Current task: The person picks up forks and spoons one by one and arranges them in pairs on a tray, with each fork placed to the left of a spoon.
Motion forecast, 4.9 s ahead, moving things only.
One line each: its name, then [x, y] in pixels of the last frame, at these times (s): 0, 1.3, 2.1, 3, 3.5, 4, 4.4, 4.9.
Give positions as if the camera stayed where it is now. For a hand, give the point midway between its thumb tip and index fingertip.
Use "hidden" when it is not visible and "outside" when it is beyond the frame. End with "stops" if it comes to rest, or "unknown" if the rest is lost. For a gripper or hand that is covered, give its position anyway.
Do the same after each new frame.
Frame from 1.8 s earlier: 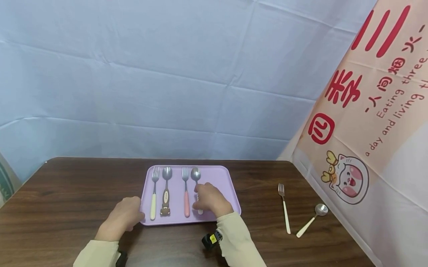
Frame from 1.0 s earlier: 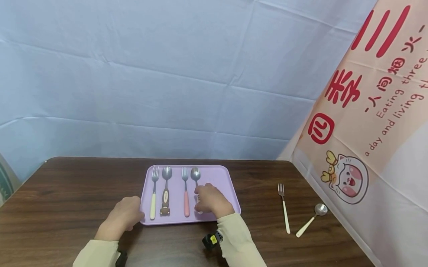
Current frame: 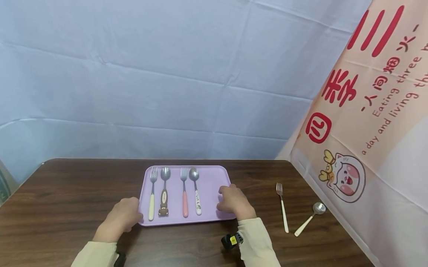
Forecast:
right hand: [225, 200] [260, 201] [278, 204] [286, 214] [285, 213] [285, 213] [286, 213] [289, 207]

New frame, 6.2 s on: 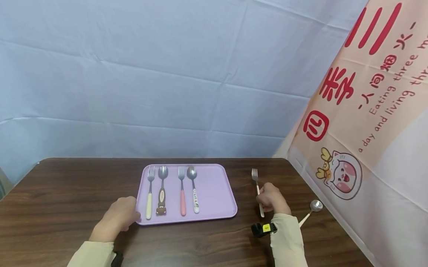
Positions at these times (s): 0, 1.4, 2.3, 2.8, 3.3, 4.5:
fork with slim cream handle: [258, 192] [227, 188] [212, 190] stops
right hand: [267, 199] [235, 195] [221, 196] stops

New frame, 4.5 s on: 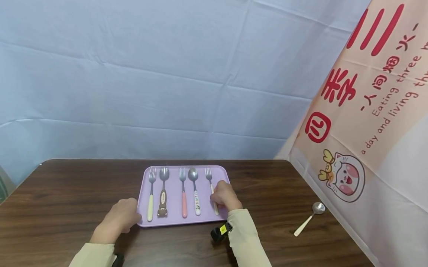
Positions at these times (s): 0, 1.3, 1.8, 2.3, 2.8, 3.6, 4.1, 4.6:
right hand: [220, 198] [214, 197] [224, 195] [237, 196] [256, 199] [277, 205] unknown

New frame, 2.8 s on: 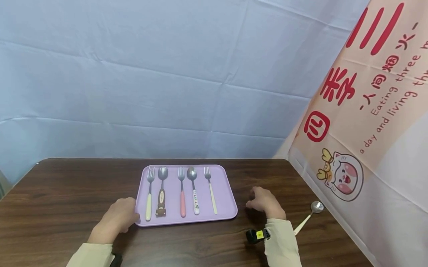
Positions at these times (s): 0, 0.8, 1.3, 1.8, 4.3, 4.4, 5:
spoon with slim cream handle: [308, 217] [308, 217] [308, 217] [308, 217] [295, 210] [294, 208] [295, 204]
right hand: [254, 198] [276, 204] unknown

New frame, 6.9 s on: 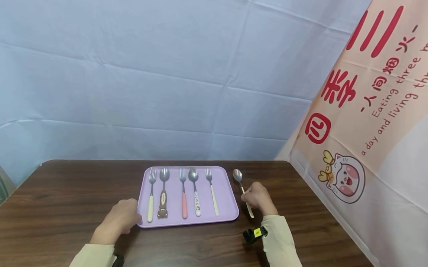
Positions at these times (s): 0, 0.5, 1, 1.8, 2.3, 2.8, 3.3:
spoon with slim cream handle: [244, 194] [234, 191] [225, 191] [223, 192] [223, 192] [223, 192] hidden
right hand: [250, 200] [241, 198] [233, 196] stops

